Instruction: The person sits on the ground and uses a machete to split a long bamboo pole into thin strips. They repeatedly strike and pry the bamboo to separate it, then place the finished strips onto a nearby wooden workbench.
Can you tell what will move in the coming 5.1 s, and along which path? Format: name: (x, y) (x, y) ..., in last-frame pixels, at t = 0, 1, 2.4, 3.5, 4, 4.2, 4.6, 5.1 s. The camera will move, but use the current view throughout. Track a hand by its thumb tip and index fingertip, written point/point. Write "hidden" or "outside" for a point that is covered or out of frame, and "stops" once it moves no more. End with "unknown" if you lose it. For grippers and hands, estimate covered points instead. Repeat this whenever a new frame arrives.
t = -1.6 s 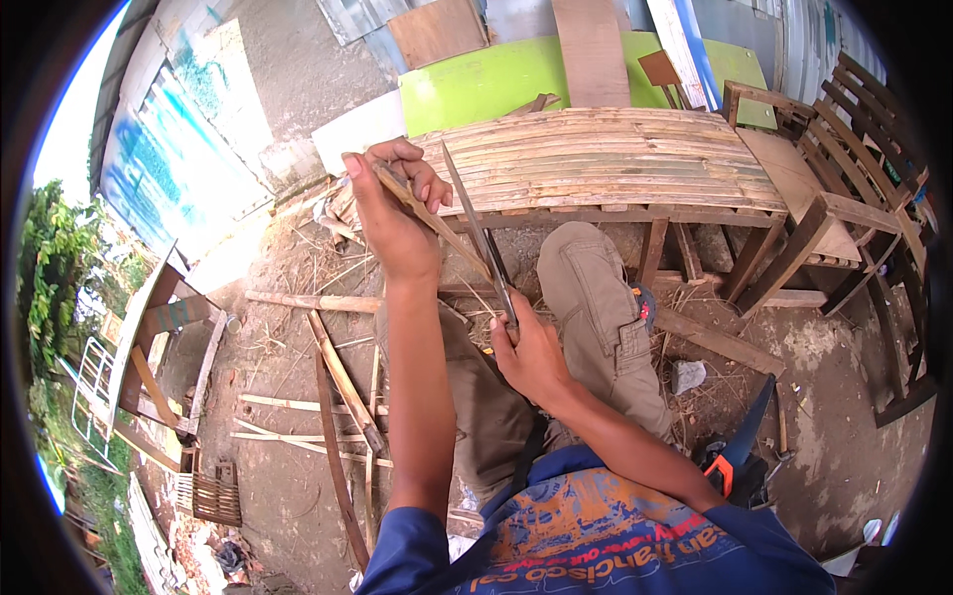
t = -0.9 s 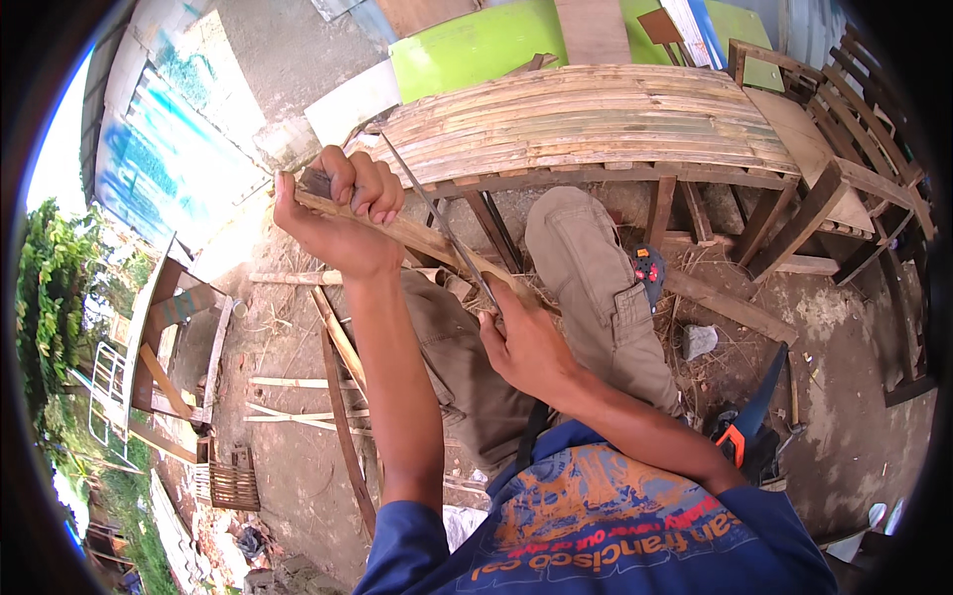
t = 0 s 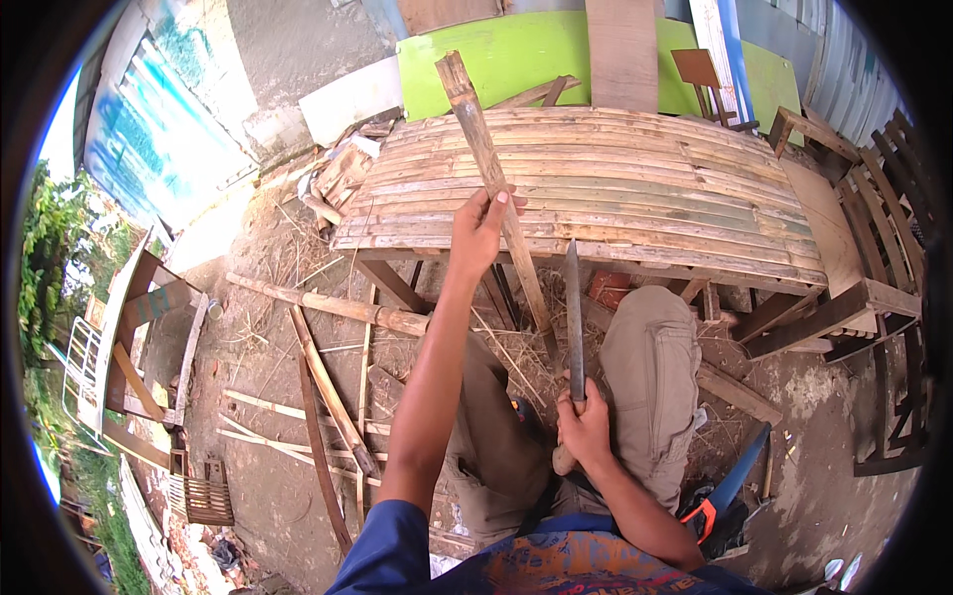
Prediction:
machete with wooden handle: (576, 354) (612, 361) (614, 327) (647, 333) (632, 248) (666, 169) (750, 101) (838, 113)
flat bamboo strip: (506, 216) (525, 219) (570, 249) (577, 260) (614, 218) (639, 201) (667, 231) (681, 248)
left hand: (503, 189)/(514, 189) (510, 215)/(524, 207) (537, 279)/(528, 275) (574, 299)/(580, 314) (605, 269)/(610, 295) (635, 226)/(625, 256) (649, 250)/(636, 282) (665, 270)/(645, 298)
right hand: (563, 397)/(564, 380) (585, 406)/(595, 384) (592, 358)/(595, 356) (623, 364)/(624, 354) (666, 283)/(675, 268) (711, 190)/(723, 176) (765, 157)/(772, 157) (832, 144)/(842, 159)

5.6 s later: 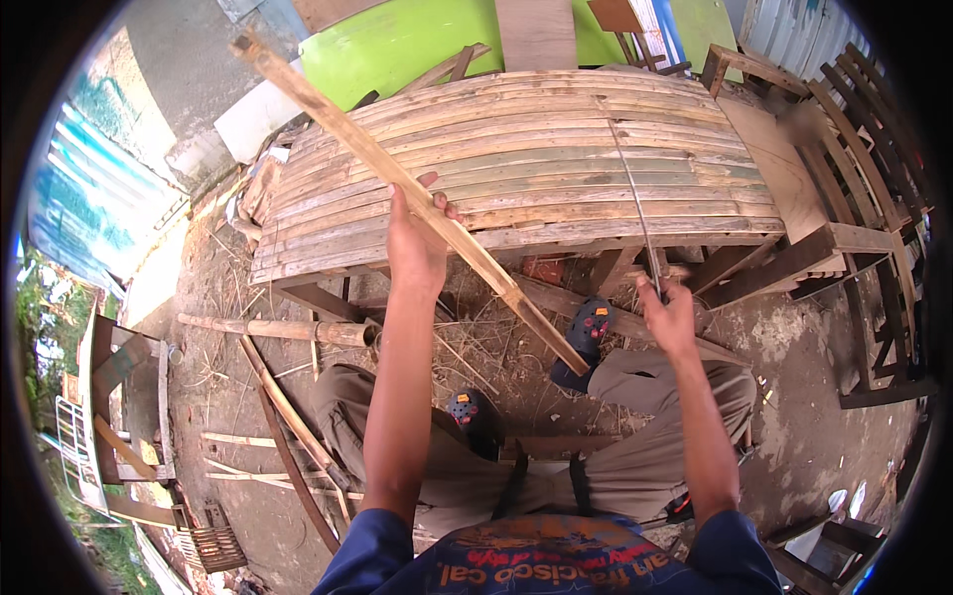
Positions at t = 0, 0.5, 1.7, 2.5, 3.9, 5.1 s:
machete with wooden handle: (642, 223) (604, 323) (653, 308) (655, 275) (638, 258) (643, 250)
flat bamboo strip: (429, 208) (433, 241) (498, 222) (524, 227) (522, 232) (500, 232)
left hand: (389, 191)/(433, 181) (333, 238)/(361, 215) (494, 237)/(489, 217) (520, 242)/(515, 221) (527, 243)/(524, 222) (474, 216)/(475, 220)
right hand: (638, 278)/(640, 296) (583, 360)/(589, 356) (649, 329)/(635, 339) (656, 288)/(641, 294) (627, 267)/(612, 281) (641, 259)/(629, 273)

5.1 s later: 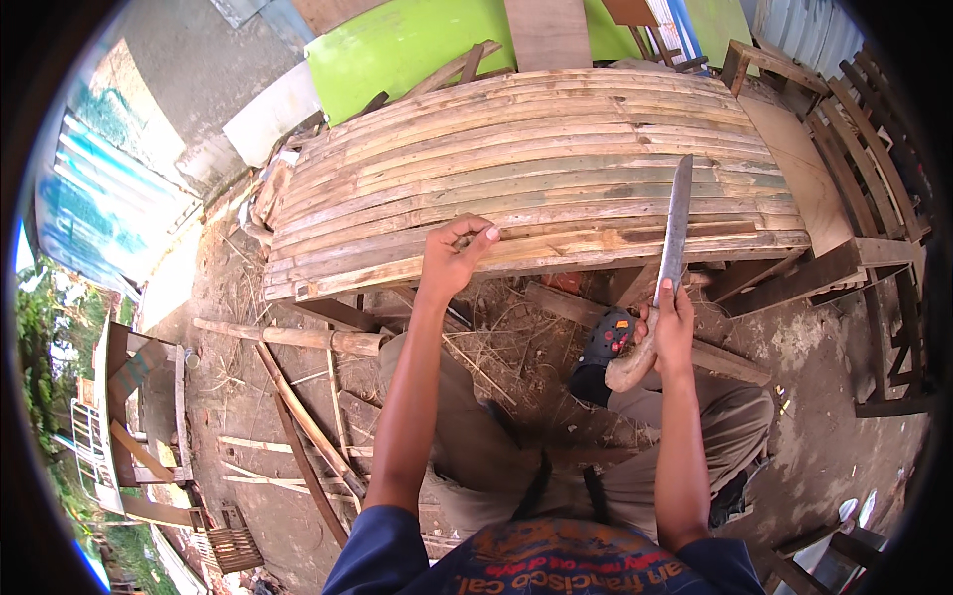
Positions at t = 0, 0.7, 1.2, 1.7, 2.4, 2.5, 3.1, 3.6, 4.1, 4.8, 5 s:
machete with wooden handle: (670, 268) (627, 282) (622, 279) (722, 324) (584, 357) (576, 353) (433, 395) (449, 399) (463, 382) (457, 383) (468, 382)
flat bamboo strip: (521, 247) (538, 243) (534, 240) (479, 82) (432, 345) (434, 359) (425, 410) (443, 406) (451, 398) (448, 389) (446, 388)
left hand: (494, 230)/(495, 234) (490, 256)/(482, 243) (490, 252)/(477, 241) (417, 164)/(414, 175) (466, 334)/(461, 302) (401, 360)/(400, 304) (315, 461)/(377, 437) (341, 452)/(388, 439) (334, 449)/(381, 432) (320, 427)/(359, 412) (316, 428)/(358, 413)
right hand: (669, 277)/(655, 291) (637, 292)/(624, 310) (619, 290)/(608, 310) (681, 341)/(670, 330) (578, 387)/(574, 375) (576, 390)/(572, 379) (500, 444)/(491, 415) (512, 433)/(503, 400) (514, 427)/(511, 401) stops

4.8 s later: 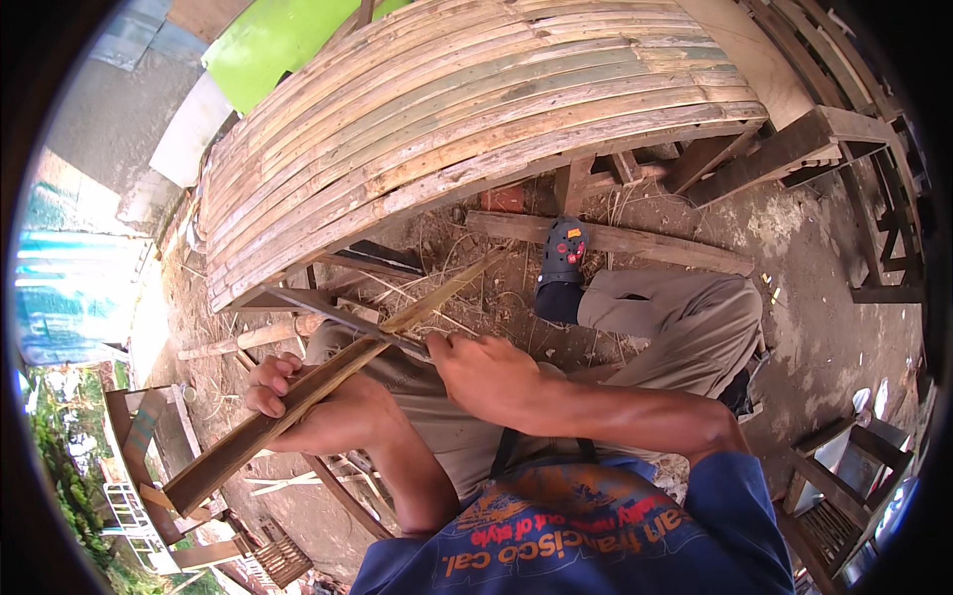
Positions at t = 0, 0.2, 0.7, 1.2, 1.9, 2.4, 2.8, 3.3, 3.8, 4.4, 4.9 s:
machete with wooden handle: (390, 338) (402, 333) (404, 340) (426, 321) (448, 316) (494, 295) (524, 275) (531, 285) (538, 284) (547, 293) (658, 154)
flat bamboo strip: (360, 351) (357, 351) (355, 351) (353, 365) (359, 354) (365, 345) (321, 331) (342, 282) (251, 184) (265, 162) (135, 108)
left hand: (249, 426)/(278, 400) (246, 428)/(277, 402) (247, 428)/(282, 401) (257, 432)/(292, 404) (256, 429)/(289, 406) (247, 433)/(279, 404) (257, 392)/(268, 337) (395, 261)/(381, 238) (272, 229)/(313, 181) (279, 212)/(288, 156) unknown
right hand: (457, 365)/(444, 340) (464, 367)/(452, 340) (469, 363)/(458, 339) (476, 336)/(469, 317) (486, 335)/(491, 326) (519, 318)/(527, 319) (543, 298)/(552, 302) (538, 296)/(548, 302) (541, 297)/(552, 301) (557, 323)/(561, 323) (644, 213)/(632, 203)

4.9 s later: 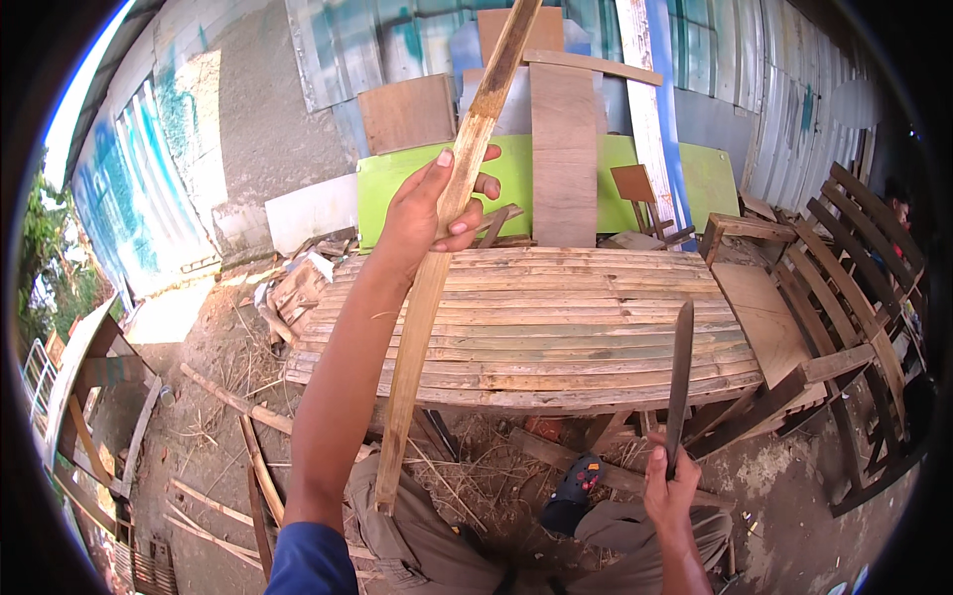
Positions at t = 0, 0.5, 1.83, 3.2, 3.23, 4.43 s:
machete with wooden handle: (676, 414) (570, 434) (622, 406) (621, 432) (614, 434) (693, 422)
flat bamboo strip: (444, 238) (542, 467) (537, 491) (493, 506) (491, 505) (494, 517)
left hand: (446, 148)/(495, 156) (548, 454)/(564, 460) (536, 494)/(553, 503) (474, 521)/(487, 532) (473, 521)/(485, 532) (457, 531)/(466, 546)
right hand: (659, 447)/(653, 443) (595, 462)/(600, 442) (643, 428)/(646, 423) (634, 459)/(641, 453) (629, 463)/(635, 456) (664, 423)/(664, 433)

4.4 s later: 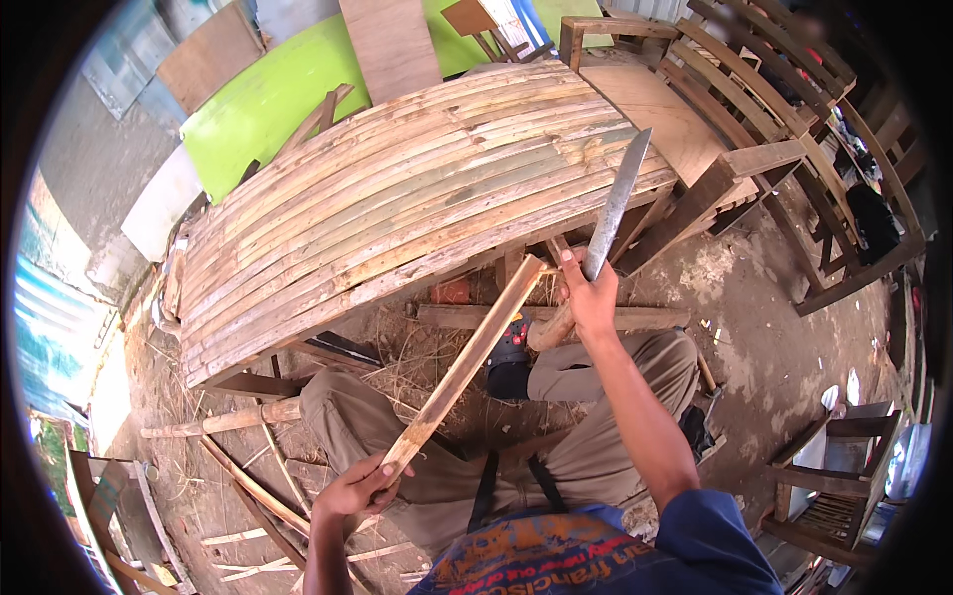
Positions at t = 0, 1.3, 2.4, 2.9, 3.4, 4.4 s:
machete with wooden handle: (602, 241) (602, 277) (524, 307) (490, 288) (383, 182) (478, 264)
flat bamboo strip: (420, 428) (379, 284) (274, 120) (230, 132) (237, 91) (255, 165)
left hand: (390, 463)/(410, 472) (315, 386)/(339, 374) (152, 84)/(209, 54) (127, 117)/(192, 90) (117, 96)/(234, 55) (101, 171)/(187, 124)
right hand: (565, 251)/(570, 263) (572, 270)/(567, 279) (508, 336)/(498, 328) (487, 323)/(483, 304) (419, 266)/(419, 206) (491, 305)/(498, 293)

